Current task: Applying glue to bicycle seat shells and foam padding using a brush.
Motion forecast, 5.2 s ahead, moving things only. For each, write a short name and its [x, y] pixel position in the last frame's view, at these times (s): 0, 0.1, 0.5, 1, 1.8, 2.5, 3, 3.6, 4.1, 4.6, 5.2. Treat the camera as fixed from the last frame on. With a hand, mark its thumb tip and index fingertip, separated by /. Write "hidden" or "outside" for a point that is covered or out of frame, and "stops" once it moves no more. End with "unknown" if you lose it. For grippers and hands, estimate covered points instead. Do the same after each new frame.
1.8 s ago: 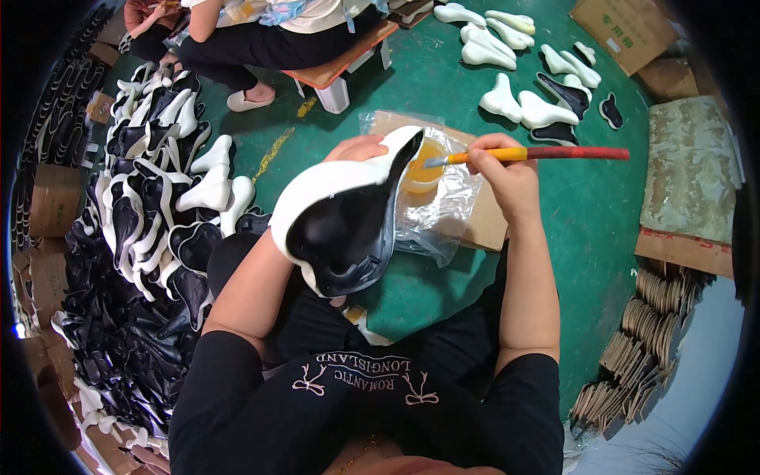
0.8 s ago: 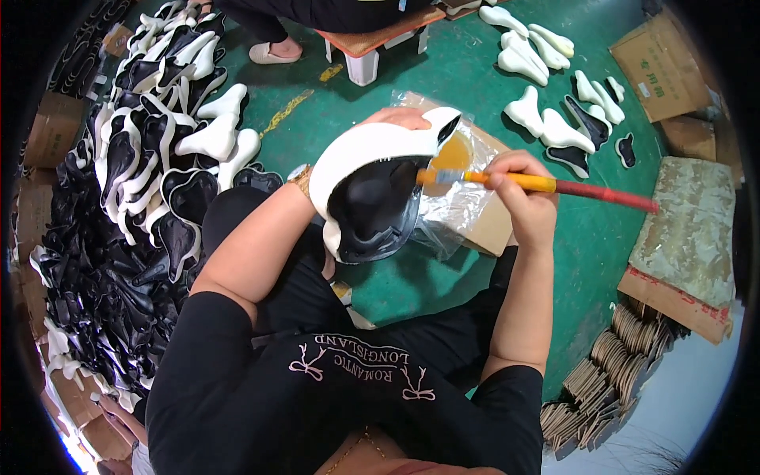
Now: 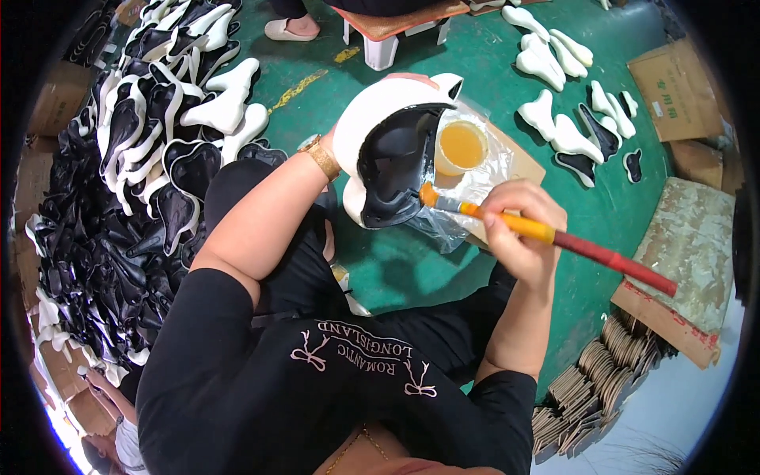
red and yellow glue brush: [549, 234] [536, 244] [501, 209] [572, 197] [535, 190] [581, 195] [622, 242] [590, 195] [597, 167] [594, 171] [612, 201]
white foam seat with black shell: [392, 148] [390, 145] [377, 126] [368, 76] [411, 124] [407, 106] [625, 46] [536, 58] stops
white foam seat with black shell: hidden hidden hidden hidden hidden hidden hidden [214, 277] [214, 277] [234, 279] [141, 261]
left hand: [414, 119]/[433, 92] [416, 116]/[431, 85] [401, 96]/[406, 62] [366, 92]/[372, 61] [368, 124]/[389, 89] [369, 113]/[381, 77] [574, 27]/outside [254, 225]/[227, 215] [297, 237]/[284, 220] [288, 265]/[279, 252] [213, 199]/[218, 191]
right hand: [492, 211]/[496, 208] [476, 227]/[479, 220] [467, 209]/[464, 199] [531, 170]/[533, 167] [490, 165]/[495, 158] [541, 163]/[546, 161] [611, 211]/[613, 208] [570, 170]/[575, 159] [589, 154]/[594, 156] [585, 153]/[586, 145] [599, 177]/[600, 171]

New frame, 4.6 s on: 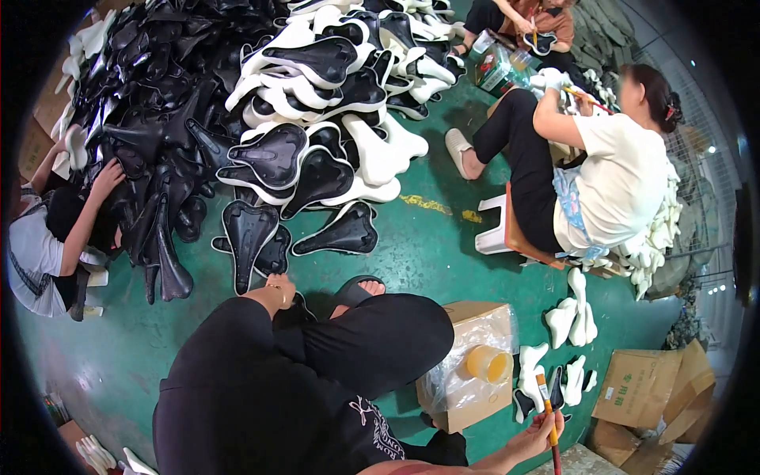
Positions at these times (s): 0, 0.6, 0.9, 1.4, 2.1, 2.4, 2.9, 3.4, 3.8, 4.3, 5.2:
red and yellow glue brush: [552, 427] [550, 446] [555, 435] [541, 439] [521, 410] [531, 419] [531, 429] [532, 422] [530, 411] [529, 426] [509, 436]
white foam seat with black shell: [294, 311] [343, 292] [363, 360] [560, 166] [557, 430] [553, 429] [549, 426] [560, 426] [566, 415] [571, 418] [551, 375]
left hand: [288, 302]/[289, 285] [322, 220]/[328, 216] [333, 277]/[340, 280] [539, 223]/[553, 197] [488, 346]/[461, 354] [494, 353]/[466, 363] [493, 354]/[469, 355] [471, 371]/[496, 342] [480, 365]/[503, 332] [480, 371]/[511, 338] [535, 345]/[530, 329]
right hand: [556, 417]/[558, 413] [554, 432]/[556, 429] [560, 425]/[562, 421] [539, 422]/[543, 420] [514, 385]/[516, 382] [528, 398]/[529, 395] [519, 408]/[520, 407] [521, 402]/[520, 400] [521, 390]/[520, 388] [518, 401]/[518, 399] [495, 411]/[499, 410]

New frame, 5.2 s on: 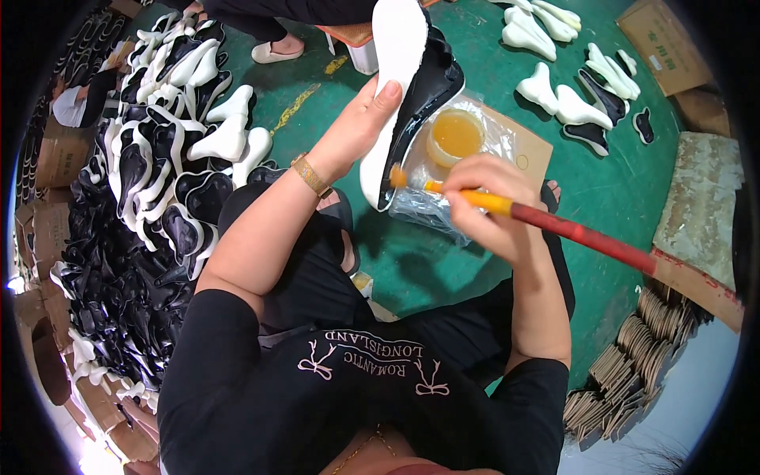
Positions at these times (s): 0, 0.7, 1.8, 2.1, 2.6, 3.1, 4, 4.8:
red and yellow glue brush: [517, 210] [546, 143] [558, 146] [522, 147] [563, 143] [562, 168] [518, 213] [608, 178]
white foam seat with black shell: [410, 89] [305, 112] [352, 182] [368, 168] [388, 181] [388, 146] [386, 128] [393, 83]
left hand: [401, 84]/[409, 75] [346, 109]/[386, 100] [409, 153]/[427, 118] [398, 132]/[411, 106] [425, 144]/[439, 114] [402, 132]/[415, 107] [395, 90]/[392, 57] [325, 108]/[326, 69]
right hand: [451, 198]/[453, 193] [503, 131]/[505, 129] [507, 135]/[506, 136] [483, 140]/[487, 136] [514, 127]/[516, 126] [522, 167]/[523, 161] [464, 217]/[466, 206] [574, 148]/[580, 142]

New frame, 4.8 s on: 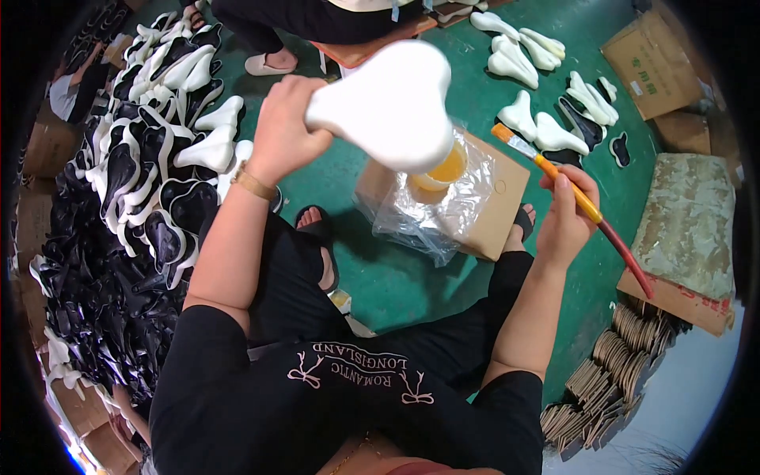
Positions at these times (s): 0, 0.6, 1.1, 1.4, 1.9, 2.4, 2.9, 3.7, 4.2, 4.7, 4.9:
red and yellow glue brush: [582, 202] [544, 203] [619, 228] [618, 219] [567, 157] [568, 183] [531, 179] [546, 179] [543, 190] [551, 182] [547, 182]
white foam seat with black shell: [386, 107] [393, 133] [526, 59] [591, 108] stops
white foam seat with black shell: [258, 190] [258, 190] [258, 190] [258, 190] [258, 190] [220, 202] [175, 67] [408, 178] [403, 178] [429, 156] [430, 149]
left hand: [322, 127]/[327, 89] [343, 139]/[355, 106] [486, 75]/[471, 28] [354, 50]/[354, 29] [252, 242]/[241, 238] [272, 216]/[278, 221] [215, 113]/[232, 88] [371, 188]/[378, 210] [367, 182]/[380, 188] [367, 208]/[381, 151] [366, 210]/[380, 147]
right hand: [552, 175]/[557, 170] [504, 177]/[510, 174] [604, 198]/[606, 196] [606, 201]/[605, 191] [561, 152]/[562, 141] [545, 164]/[547, 155] [490, 167]/[494, 159] [503, 163]/[504, 159] [498, 180]/[500, 177] stops

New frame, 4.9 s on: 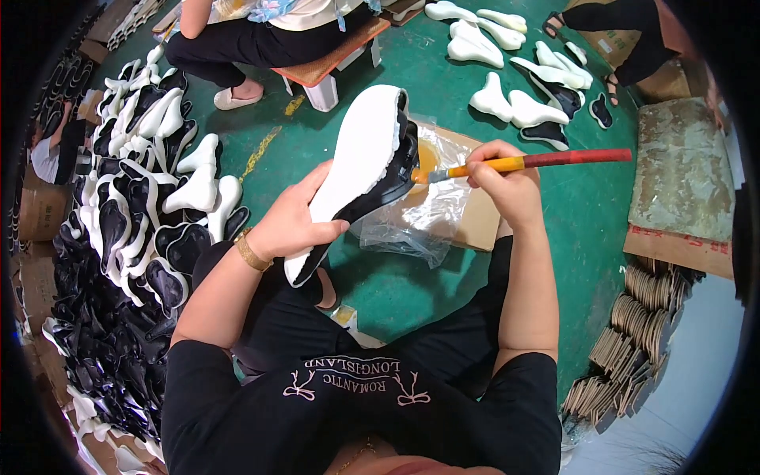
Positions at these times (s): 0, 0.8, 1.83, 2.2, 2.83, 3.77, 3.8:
red and yellow glue brush: [522, 163] [523, 157] [499, 197] [492, 161] [516, 156] [499, 152] [508, 150]
white foam seat with black shell: [362, 169] [371, 147] [362, 117] [276, 171] [303, 211] [344, 197] [344, 197]
left hand: [342, 229]/[346, 163] [362, 206]/[352, 140] [350, 131]/[358, 109] [283, 129]/[330, 122] [343, 164]/[363, 146] [372, 172]/[378, 136] [372, 171]/[377, 136]
right hand: [470, 167]/[470, 166] [472, 146]/[472, 146] [439, 195]/[442, 191] [447, 162]/[453, 157] [461, 148]/[462, 148] [448, 160]/[452, 159] [458, 153]/[461, 152]

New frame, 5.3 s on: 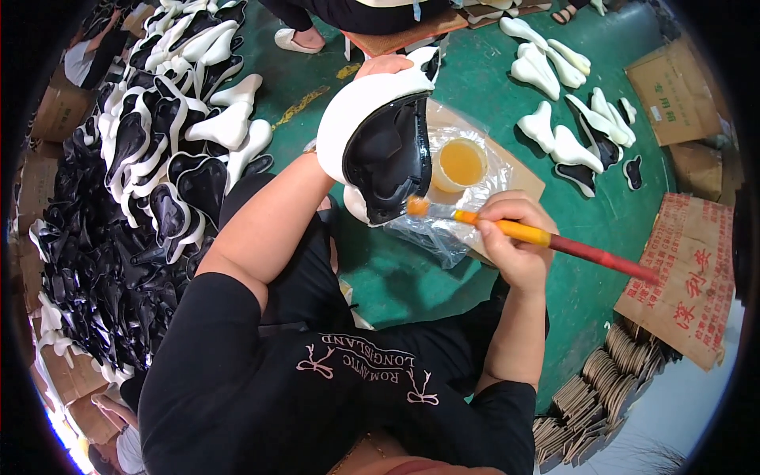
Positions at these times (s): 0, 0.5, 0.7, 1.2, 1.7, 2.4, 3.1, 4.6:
red and yellow glue brush: [537, 236] [547, 194] [530, 191] [548, 192] [541, 194] [575, 213] [578, 213] [551, 153]
white foam seat with black shell: [380, 140] [396, 61] [385, 47] [407, 101] [406, 134] [424, 133] [423, 125] hidden
left hand: [408, 97]/[413, 70] [359, 121]/[368, 89] [373, 126]/[388, 103] [339, 113]/[353, 76] [364, 129]/[382, 100] [378, 131]/[398, 101] [372, 128]/[389, 94] [195, 230]/[193, 235]
right hand: [481, 224]/[488, 215] [507, 177]/[510, 175] [485, 180]/[488, 175] [508, 171]/[512, 168] [499, 174]/[507, 165] [528, 180]/[535, 175] [535, 181]/[542, 178] [557, 154]/[554, 148]

